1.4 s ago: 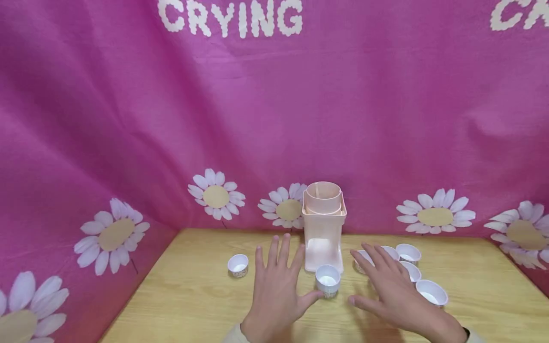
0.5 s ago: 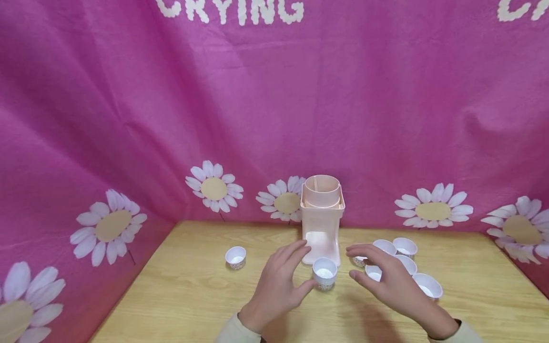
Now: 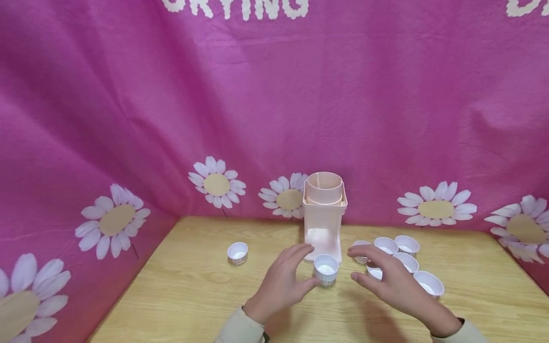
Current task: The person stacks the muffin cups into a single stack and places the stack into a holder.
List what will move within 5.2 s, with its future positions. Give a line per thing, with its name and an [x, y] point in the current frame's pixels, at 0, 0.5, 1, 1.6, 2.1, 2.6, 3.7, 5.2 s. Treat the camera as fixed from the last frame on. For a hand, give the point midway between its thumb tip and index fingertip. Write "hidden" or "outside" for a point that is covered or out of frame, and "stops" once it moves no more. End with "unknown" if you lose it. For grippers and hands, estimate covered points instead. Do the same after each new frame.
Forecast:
left hand: [318, 260] [323, 262] [325, 258] [324, 260] [328, 265] stops
right hand: [350, 261] [353, 262] [357, 263] [357, 261] [363, 258] [383, 258] [424, 273] [422, 275]

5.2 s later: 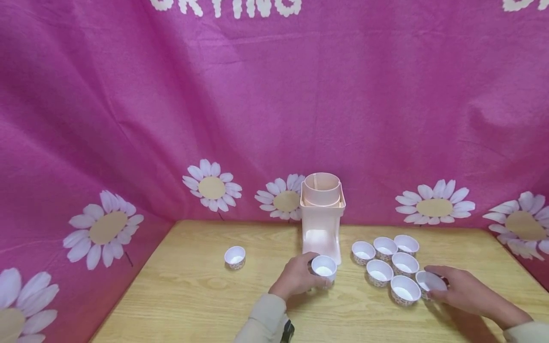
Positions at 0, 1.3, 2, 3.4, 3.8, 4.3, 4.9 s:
white patterned muffin cup: [431, 285] [441, 272] [429, 266] [365, 254] [347, 255] [335, 256] [326, 258]
right hand: [422, 275] [433, 264] [421, 259] [358, 245] [341, 248] [331, 248] [325, 252]

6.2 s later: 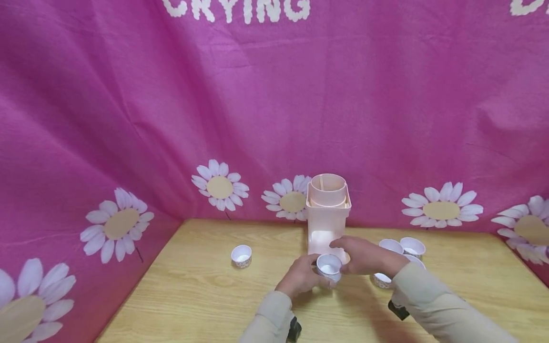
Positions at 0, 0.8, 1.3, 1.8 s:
right hand: [336, 256] [360, 256] [390, 257] [402, 266]

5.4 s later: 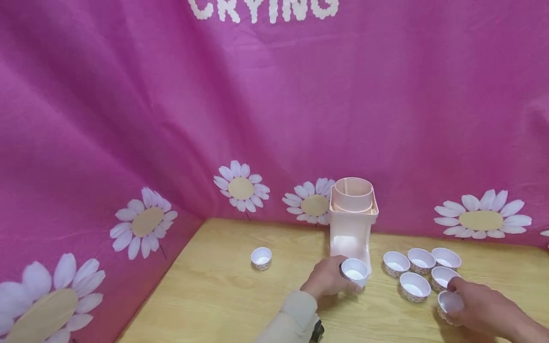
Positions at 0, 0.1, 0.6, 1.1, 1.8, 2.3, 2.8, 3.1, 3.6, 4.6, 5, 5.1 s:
white patterned muffin cup: [451, 307] [451, 307] [456, 291] [438, 273] [431, 269] [423, 265] [403, 260] [397, 259] [382, 258] [353, 256] [350, 264] [350, 264]
right hand: [441, 298] [441, 299] [445, 281] [427, 261] [422, 259] [414, 256] [395, 252] [388, 251] [375, 252] [349, 253] [348, 259] [348, 260]

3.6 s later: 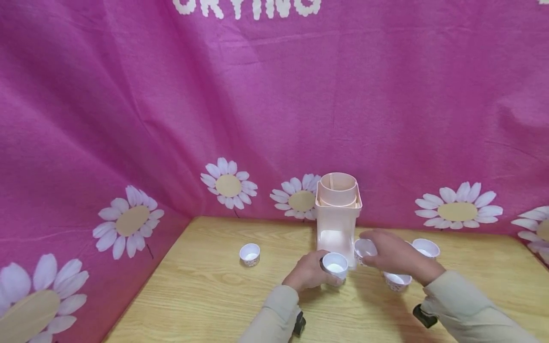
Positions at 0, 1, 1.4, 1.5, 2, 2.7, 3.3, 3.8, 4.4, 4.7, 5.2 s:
white patterned muffin cup: [365, 251] [338, 249] [336, 257] [336, 257] [337, 258] [335, 264] stops
right hand: [359, 245] [335, 246] [334, 252] [334, 253] [335, 254] [352, 249] [392, 242] [419, 242] [424, 238] [416, 238] [419, 239]

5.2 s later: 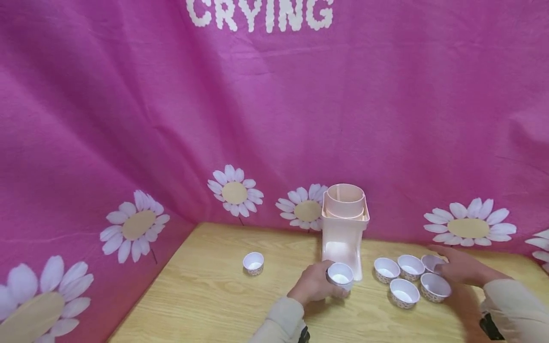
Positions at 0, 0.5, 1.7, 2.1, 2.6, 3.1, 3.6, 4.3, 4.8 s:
white patterned muffin cup: [433, 264] [435, 267] [437, 269] [439, 266] [442, 254] [422, 248] [382, 269] [352, 265] [348, 264]
right hand: [428, 253] [431, 261] [427, 261] [430, 259] [429, 248] [412, 244] [373, 260] [346, 258] [341, 258]

